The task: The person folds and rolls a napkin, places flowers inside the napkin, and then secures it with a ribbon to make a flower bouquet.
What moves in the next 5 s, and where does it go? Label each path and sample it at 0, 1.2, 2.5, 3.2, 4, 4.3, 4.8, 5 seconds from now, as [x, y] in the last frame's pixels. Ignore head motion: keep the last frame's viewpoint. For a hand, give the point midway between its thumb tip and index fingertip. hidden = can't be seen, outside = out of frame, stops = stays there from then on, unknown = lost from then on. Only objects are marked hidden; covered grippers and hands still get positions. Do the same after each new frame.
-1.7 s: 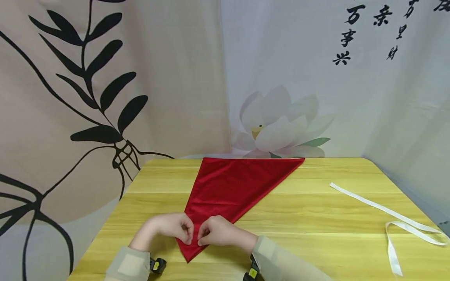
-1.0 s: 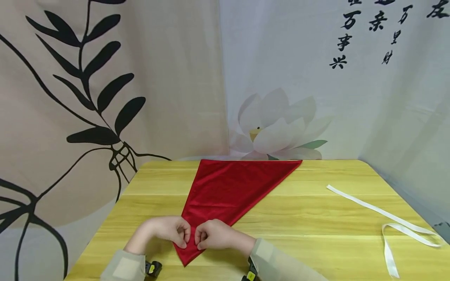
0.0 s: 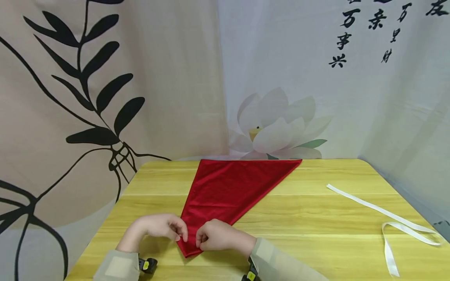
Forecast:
left hand: [178, 240] [179, 243] [202, 222] [208, 222] [189, 215] stops
right hand: [197, 247] [192, 254] [211, 230] [219, 230] [216, 232] stops

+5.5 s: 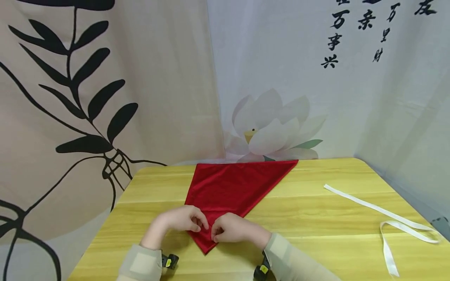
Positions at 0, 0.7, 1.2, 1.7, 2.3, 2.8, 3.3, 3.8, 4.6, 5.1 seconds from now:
left hand: [198, 230] [200, 236] [200, 237] [195, 240] [198, 231] [203, 225] [205, 226] [209, 225] [214, 214] [220, 210]
right hand: [210, 240] [209, 243] [211, 244] [211, 241] [209, 245] [212, 236] [214, 235] [217, 233] [226, 225] [224, 223]

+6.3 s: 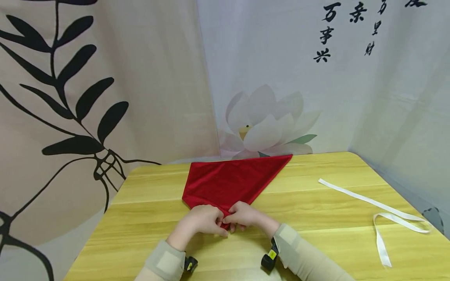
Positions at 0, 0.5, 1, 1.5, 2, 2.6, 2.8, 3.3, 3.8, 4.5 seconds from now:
left hand: [217, 231] [216, 231] [208, 213] [202, 211] [203, 215] [202, 214] [203, 213] [205, 208] [208, 204] [208, 200]
right hand: [222, 224] [230, 219] [225, 219] [220, 226] [220, 229] [221, 228] [221, 227] [227, 218] [228, 214] [234, 208]

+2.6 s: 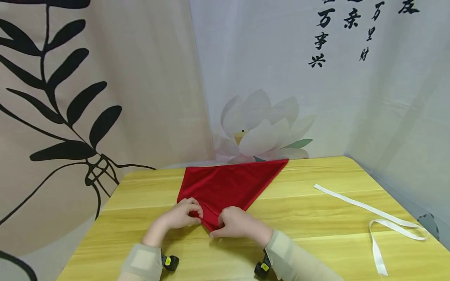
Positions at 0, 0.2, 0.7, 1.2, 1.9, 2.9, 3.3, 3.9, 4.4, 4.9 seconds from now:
left hand: [196, 220] [197, 219] [199, 214] [202, 210] [202, 206] [207, 193] [203, 194] [202, 196] [205, 198] [207, 200]
right hand: [215, 235] [215, 234] [221, 225] [223, 220] [228, 214] [235, 215] [236, 213] [232, 221] [231, 221] [226, 222]

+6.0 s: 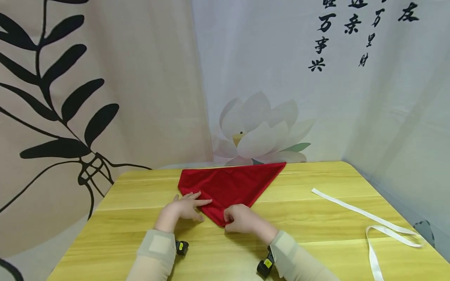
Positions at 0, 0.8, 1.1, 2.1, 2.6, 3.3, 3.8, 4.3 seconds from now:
red cloth napkin: [226, 188] [227, 188] [229, 187] [235, 188] stops
left hand: [203, 210] [214, 211] [217, 209] [215, 198] [205, 192] [203, 185] [195, 181] [188, 182]
right hand: [224, 225] [229, 221] [234, 217] [243, 207] [245, 208] stops

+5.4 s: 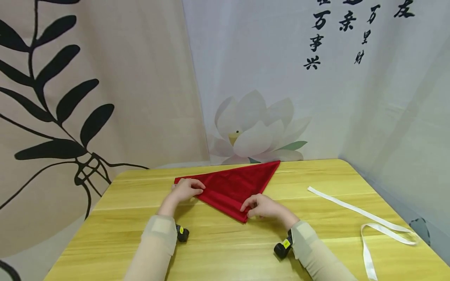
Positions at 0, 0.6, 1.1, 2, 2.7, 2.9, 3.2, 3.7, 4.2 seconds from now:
left hand: [199, 189] [211, 197] [216, 205] [217, 206] [218, 206] [218, 206] [218, 207] [218, 201] [217, 200]

